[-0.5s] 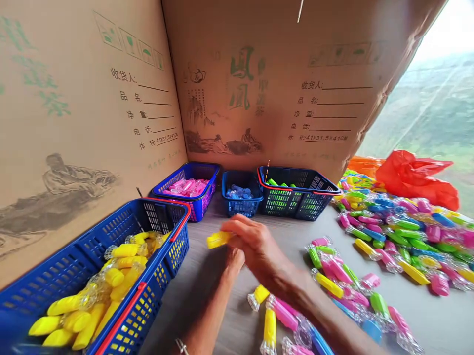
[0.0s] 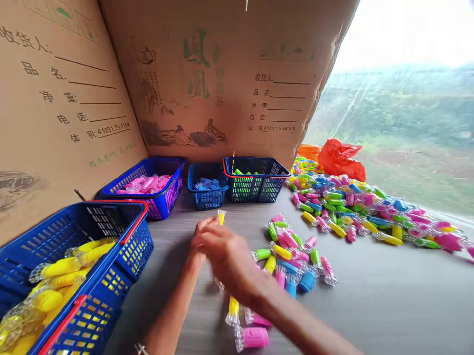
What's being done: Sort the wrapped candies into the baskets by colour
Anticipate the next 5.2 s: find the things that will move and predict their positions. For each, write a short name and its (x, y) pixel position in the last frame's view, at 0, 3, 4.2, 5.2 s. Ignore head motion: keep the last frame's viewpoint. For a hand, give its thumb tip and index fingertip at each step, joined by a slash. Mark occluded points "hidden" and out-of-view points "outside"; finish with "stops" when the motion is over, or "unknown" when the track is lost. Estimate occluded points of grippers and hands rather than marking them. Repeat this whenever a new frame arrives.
yellow wrapped candy: (281, 252) (309, 217) hidden hidden
yellow wrapped candy: (270, 265) (270, 265) (270, 265) (138, 246)
left hand: (222, 216)/(221, 221) (235, 233)/(242, 231) (235, 262)/(241, 257) (244, 250)/(241, 254)
right hand: (220, 242)/(212, 246) (317, 225)/(310, 220) (258, 239)/(249, 247) (138, 238)/(144, 227)

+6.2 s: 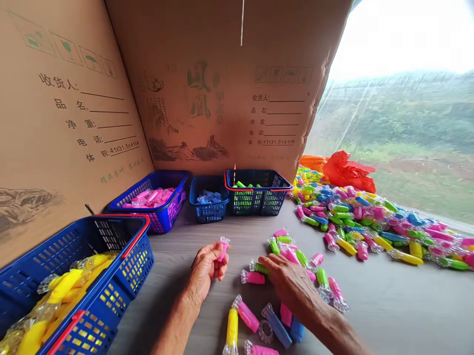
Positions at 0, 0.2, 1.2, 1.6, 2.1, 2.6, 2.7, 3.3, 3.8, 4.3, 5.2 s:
pink wrapped candy: (222, 250) (207, 236) hidden hidden hidden hidden hidden hidden hidden hidden hidden
pink wrapped candy: (254, 278) (254, 278) (258, 281) (167, 190) hidden hidden hidden hidden hidden hidden hidden
pink wrapped candy: (247, 317) (247, 317) (247, 317) (211, 255) (205, 242) (149, 195) hidden hidden hidden hidden hidden
pink wrapped candy: hidden hidden hidden hidden (293, 255) (293, 255) (293, 255) (291, 253) (164, 190) hidden hidden
pink wrapped candy: hidden hidden (311, 275) (311, 275) (311, 275) (311, 275) (311, 275) (308, 277) (308, 265) (193, 193) hidden
left hand: (228, 246)/(228, 248) (211, 227)/(212, 230) (250, 322)/(253, 313) (217, 247)/(215, 256) (208, 237)/(209, 243) (175, 190)/(166, 187) (187, 196)/(176, 190) (291, 253)/(300, 253) (173, 182)/(176, 186) (199, 217)/(201, 217) (257, 261)/(260, 263)
right hand: (276, 274)/(259, 269) (278, 272)/(262, 265) (261, 277)/(256, 282) (177, 199)/(175, 198) (256, 218)/(252, 218) (334, 275)/(323, 270) (327, 278)/(315, 271) (310, 276)/(305, 281) (315, 267)/(304, 260) (194, 199)/(194, 194) (314, 250)/(308, 251)

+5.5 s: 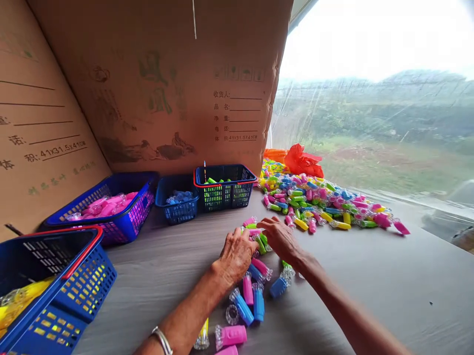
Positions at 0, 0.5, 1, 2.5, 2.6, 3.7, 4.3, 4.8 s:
pink wrapped candy: (224, 228) (186, 208) hidden hidden hidden hidden hidden hidden
pink wrapped candy: (254, 234) (254, 235) (223, 221) hidden hidden hidden hidden hidden
pink wrapped candy: (249, 223) (249, 223) (249, 223) (249, 223) (244, 223) (267, 231) hidden hidden
pink wrapped candy: (278, 242) (278, 242) (278, 242) (278, 242) (268, 239) (164, 208) (136, 223) (131, 191)
left hand: (250, 249)/(256, 253) (190, 208)/(193, 205) (129, 197)/(126, 193) (227, 249)/(232, 253) (234, 248)/(240, 254) (166, 205)/(174, 210) (135, 217)/(146, 221) (133, 191)/(142, 196)
right hand: (266, 231)/(256, 232) (262, 235)/(254, 236) (225, 219)/(223, 223) (251, 223)/(247, 224) (250, 223)/(247, 222) (270, 235)/(266, 231) (125, 181)/(131, 183) (254, 218)/(253, 217)

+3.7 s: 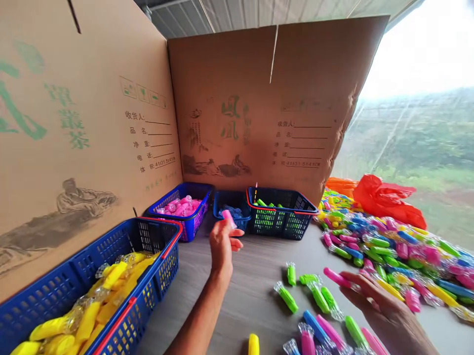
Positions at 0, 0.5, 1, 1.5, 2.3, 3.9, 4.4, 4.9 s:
pink wrapped candy: (307, 342) (307, 342) (307, 342) (307, 342) (307, 342) (307, 342) (294, 311) (283, 282)
pink wrapped candy: (373, 341) (373, 341) (373, 341) (373, 341) (396, 336) hidden hidden hidden
pink wrapped candy: (228, 219) (202, 226) (203, 198) hidden hidden hidden hidden hidden
left hand: (231, 217)/(233, 222) (203, 221)/(206, 226) (205, 199)/(209, 204) (250, 223)/(249, 221) (350, 346)/outside (208, 186)/(196, 184) (275, 353)/outside outside
right hand: (341, 285)/(333, 277) (200, 190)/(202, 192) (322, 256)/(317, 254) (384, 334)/(374, 328) (397, 330)/(382, 316) (382, 346)/(366, 331) (307, 328)/(299, 325) (282, 277)/(275, 267)

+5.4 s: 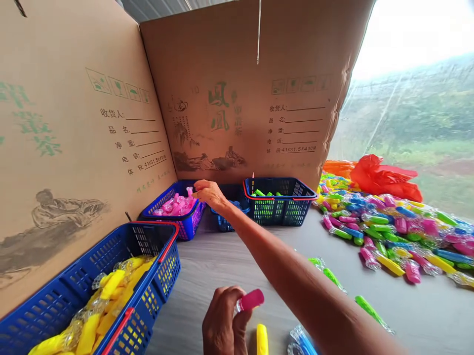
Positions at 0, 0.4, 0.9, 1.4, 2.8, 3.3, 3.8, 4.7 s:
yellow wrapped candy: (261, 339) (261, 339) (261, 339) (261, 339) (261, 312) hidden hidden hidden
pink wrapped candy: (251, 300) (222, 271) (191, 181) hidden hidden hidden hidden hidden
pink wrapped candy: outside outside outside (293, 323) hidden hidden hidden hidden
green wrapped candy: (368, 309) (368, 309) (368, 309) (368, 309) (368, 309) (368, 309) (370, 305) (292, 192)
left hand: (244, 307)/(245, 296) (221, 273)/(226, 282) (191, 181)/(194, 184) (237, 233)/(238, 236) (260, 319)/(262, 299) unknown

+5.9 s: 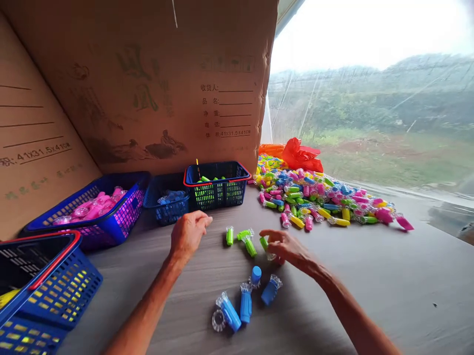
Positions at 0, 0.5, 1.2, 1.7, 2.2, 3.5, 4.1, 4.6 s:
green wrapped candy: (264, 243) (237, 168) hidden hidden hidden hidden hidden hidden
green wrapped candy: (250, 248) (250, 248) (251, 245) (264, 232) (268, 227) hidden hidden hidden
green wrapped candy: (244, 235) (244, 235) (244, 235) (221, 207) (198, 180) hidden hidden hidden
green wrapped candy: (230, 237) (230, 237) (230, 237) (230, 237) (230, 237) (233, 208) hidden hidden
blue wrapped candy: (256, 275) (256, 275) (256, 275) (256, 275) (256, 275) (256, 275) (256, 275) (301, 278)
left hand: (210, 217)/(210, 224) (209, 246)/(211, 253) (214, 247)/(215, 247) (247, 231)/(247, 229) (204, 181)/(203, 181) (207, 250)/(208, 251) (220, 258)/(220, 261) (221, 300)/(231, 292)
right hand: (270, 248)/(258, 237) (236, 165)/(242, 161) (254, 250)/(258, 253) (265, 234)/(267, 236) (269, 228)/(270, 232) (235, 215)/(235, 213) (252, 274)/(246, 255) (276, 264)/(274, 267)

